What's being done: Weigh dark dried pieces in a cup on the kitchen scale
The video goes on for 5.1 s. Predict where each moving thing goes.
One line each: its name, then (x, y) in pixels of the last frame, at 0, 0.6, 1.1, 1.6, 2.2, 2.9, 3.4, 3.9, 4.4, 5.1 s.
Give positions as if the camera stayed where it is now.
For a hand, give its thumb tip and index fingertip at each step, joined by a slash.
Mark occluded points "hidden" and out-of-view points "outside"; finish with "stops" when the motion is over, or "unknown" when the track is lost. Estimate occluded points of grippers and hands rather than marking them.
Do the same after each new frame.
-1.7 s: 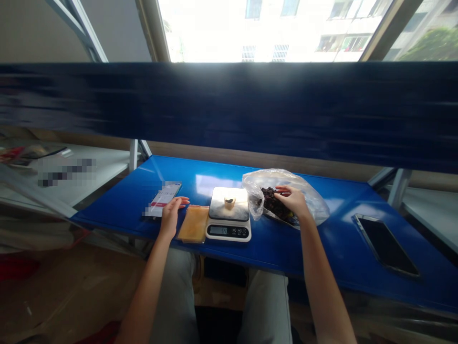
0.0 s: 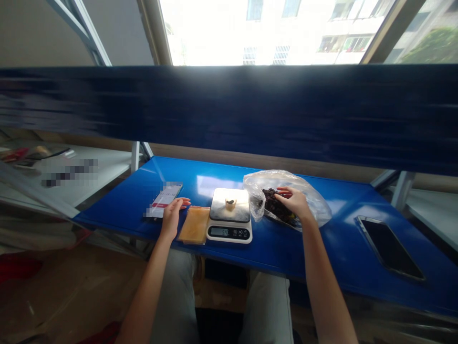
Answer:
dark dried piece: hidden hidden hidden hidden hidden hidden (278, 192) (278, 181) (229, 202) hidden
right hand: (276, 195)/(276, 191) (276, 190)/(281, 184) (275, 195)/(277, 186) (276, 194)/(277, 190) (279, 188)/(279, 192) (275, 196)/(274, 193) (279, 192)/(278, 190) (279, 180)/(281, 177) (232, 201)/(228, 200) (243, 193)/(236, 189)

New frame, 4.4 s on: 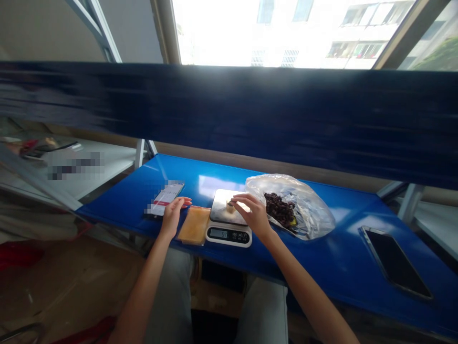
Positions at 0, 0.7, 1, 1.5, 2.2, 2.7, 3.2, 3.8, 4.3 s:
right hand: (234, 203)/(229, 202) (245, 196)/(238, 191) (253, 193)/(251, 188) (227, 208)/(223, 205) (248, 196)/(244, 191) (263, 200)/(266, 194) (268, 195)/(268, 195) (271, 190)/(273, 190) (272, 190)/(277, 188)

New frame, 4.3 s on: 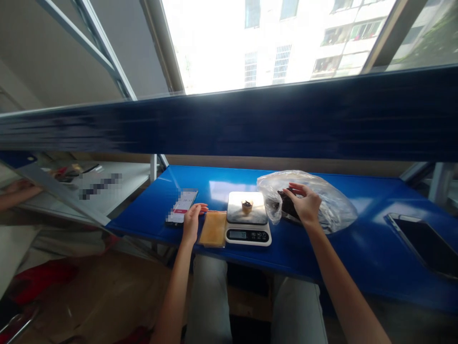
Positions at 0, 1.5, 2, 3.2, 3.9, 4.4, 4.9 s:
dark dried piece: (282, 192) (247, 203) (249, 201) (245, 201) hidden hidden hidden
left hand: (201, 205)/(207, 206) (202, 204)/(207, 206) (203, 204)/(208, 205) (200, 204)/(205, 205) (195, 201)/(200, 202) (198, 201)/(202, 203) (210, 203)/(216, 204)
right hand: (284, 187)/(289, 185) (250, 204)/(244, 198) (254, 202)/(246, 197) (249, 205)/(243, 200) (279, 196)/(277, 195) (290, 190)/(292, 188) (308, 193)/(311, 188)

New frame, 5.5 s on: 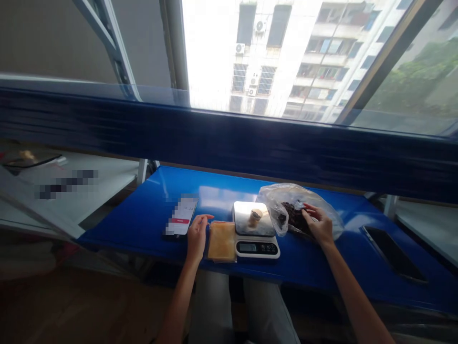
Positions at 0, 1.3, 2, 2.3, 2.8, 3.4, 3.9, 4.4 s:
dark dried piece: hidden hidden (299, 210) (268, 207) (252, 212) stops
left hand: (205, 217)/(211, 218) (196, 216)/(202, 217) (199, 217)/(205, 219) (200, 218)/(206, 219) (203, 218)/(209, 220) (201, 218)/(207, 221) stops
right hand: (302, 210)/(303, 204) (295, 209)/(296, 204) (301, 207)/(304, 206) (268, 208)/(270, 203) (255, 215)/(250, 210) (254, 215)/(250, 209) (258, 210)/(253, 201) (251, 217)/(247, 207)

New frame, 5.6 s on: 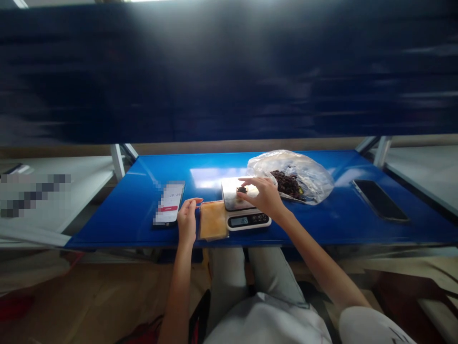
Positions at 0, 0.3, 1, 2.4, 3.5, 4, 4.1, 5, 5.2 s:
dark dried piece: hidden hidden hidden (285, 184) (240, 187) (244, 191) (244, 190) hidden hidden
right hand: (239, 193)/(238, 181) (241, 190)/(238, 181) (286, 182)/(285, 175) (286, 187)/(286, 180) (243, 187)/(241, 187) (246, 190)/(246, 190) (245, 190)/(247, 190) (296, 177)/(290, 168) (292, 175)/(289, 170)

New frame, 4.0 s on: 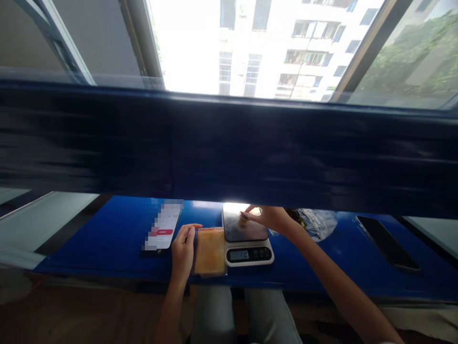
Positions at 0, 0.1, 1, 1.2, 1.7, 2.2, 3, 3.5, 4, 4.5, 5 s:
left hand: (193, 227)/(201, 228) (193, 226)/(200, 227) (188, 227)/(194, 227) (185, 224)/(191, 225) (183, 224)/(189, 224) (182, 227)/(189, 227) (182, 232)/(188, 231) (185, 212)/(192, 212) (211, 182)/(215, 187) (206, 182)/(212, 182) (199, 184)/(204, 186)
right hand: (246, 214)/(245, 213) (245, 213)/(246, 213) (297, 204)/(291, 195) (293, 202)/(290, 197) (285, 201)/(286, 201) (257, 209)/(254, 206) (271, 215)/(269, 209) (235, 210)/(235, 211) (237, 209)/(235, 209) (238, 208)/(239, 205) (237, 207)/(238, 206)

